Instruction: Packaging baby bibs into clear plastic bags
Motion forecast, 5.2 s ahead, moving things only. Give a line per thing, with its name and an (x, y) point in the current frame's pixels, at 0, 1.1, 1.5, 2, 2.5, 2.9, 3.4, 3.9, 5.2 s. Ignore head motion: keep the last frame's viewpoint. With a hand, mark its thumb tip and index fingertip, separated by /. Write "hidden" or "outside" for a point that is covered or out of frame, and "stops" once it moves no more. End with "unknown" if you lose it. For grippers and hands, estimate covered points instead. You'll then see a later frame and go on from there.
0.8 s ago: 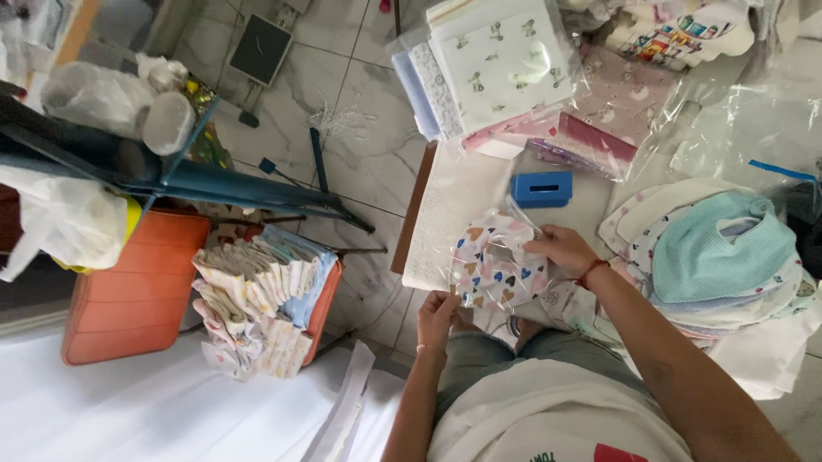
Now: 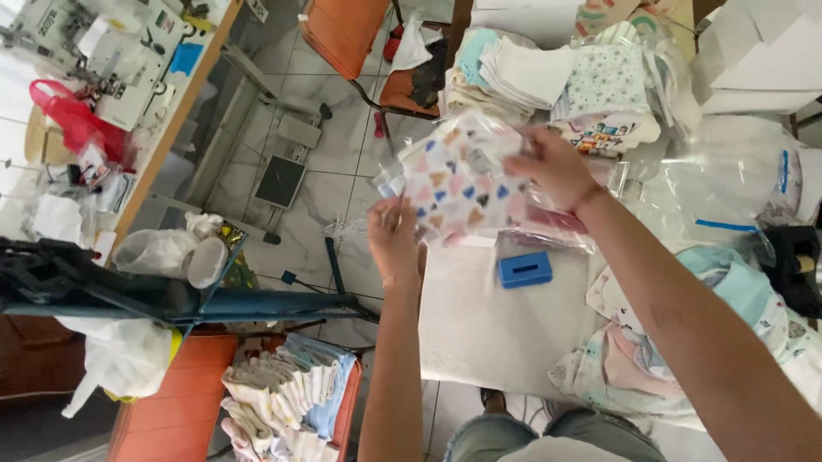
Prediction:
turquoise striped bib: (735, 285) (687, 298) (690, 298) (591, 341) (574, 361) (562, 386) (561, 378) (559, 369) (526, 399)
left hand: (408, 209)/(396, 205) (558, 369)/(560, 354) (578, 385)/(574, 364) (549, 326)/(548, 333) (549, 364)/(546, 347) (542, 361)/(551, 364) (540, 358)/(545, 369) (547, 359)/(552, 359) (476, 379)/(482, 363)
right hand: (499, 171)/(509, 143) (735, 312)/(756, 315) (743, 309)/(760, 313) (671, 341)/(656, 320) (596, 359)/(597, 336) (576, 348)/(570, 343) (619, 334)/(625, 286) (567, 357)/(570, 353) (570, 398)/(559, 369)

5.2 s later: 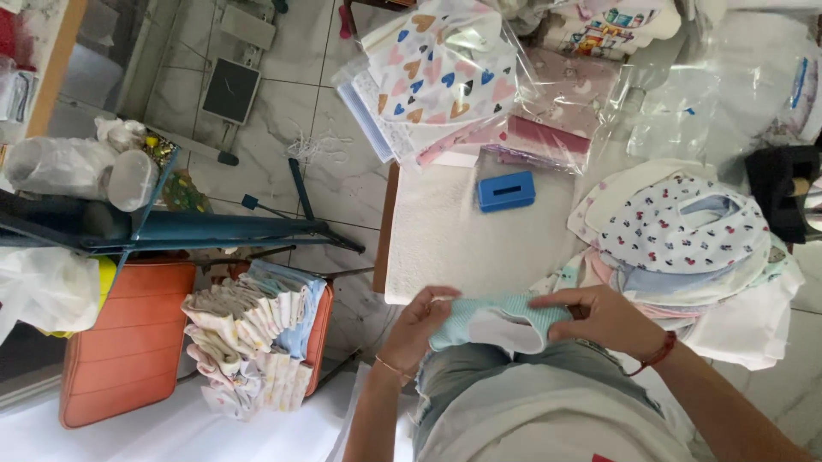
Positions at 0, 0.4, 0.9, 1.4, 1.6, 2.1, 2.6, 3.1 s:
turquoise striped bib: (495, 323) (483, 307) (472, 255) (488, 267) (486, 266) (491, 259) (496, 256) (500, 253)
left hand: (446, 308)/(452, 291) (449, 300)/(441, 296) (428, 237)/(414, 229) (468, 289)/(457, 290) (447, 261)/(433, 262) (452, 251)/(456, 242) (491, 262)/(462, 224) (490, 256)/(464, 220)
right hand: (543, 326)/(533, 297) (523, 288)/(528, 291) (514, 239)/(535, 221) (522, 255)/(534, 257) (529, 245)/(545, 240) (530, 236)/(534, 227) (500, 262)/(520, 227) (503, 267)/(522, 230)

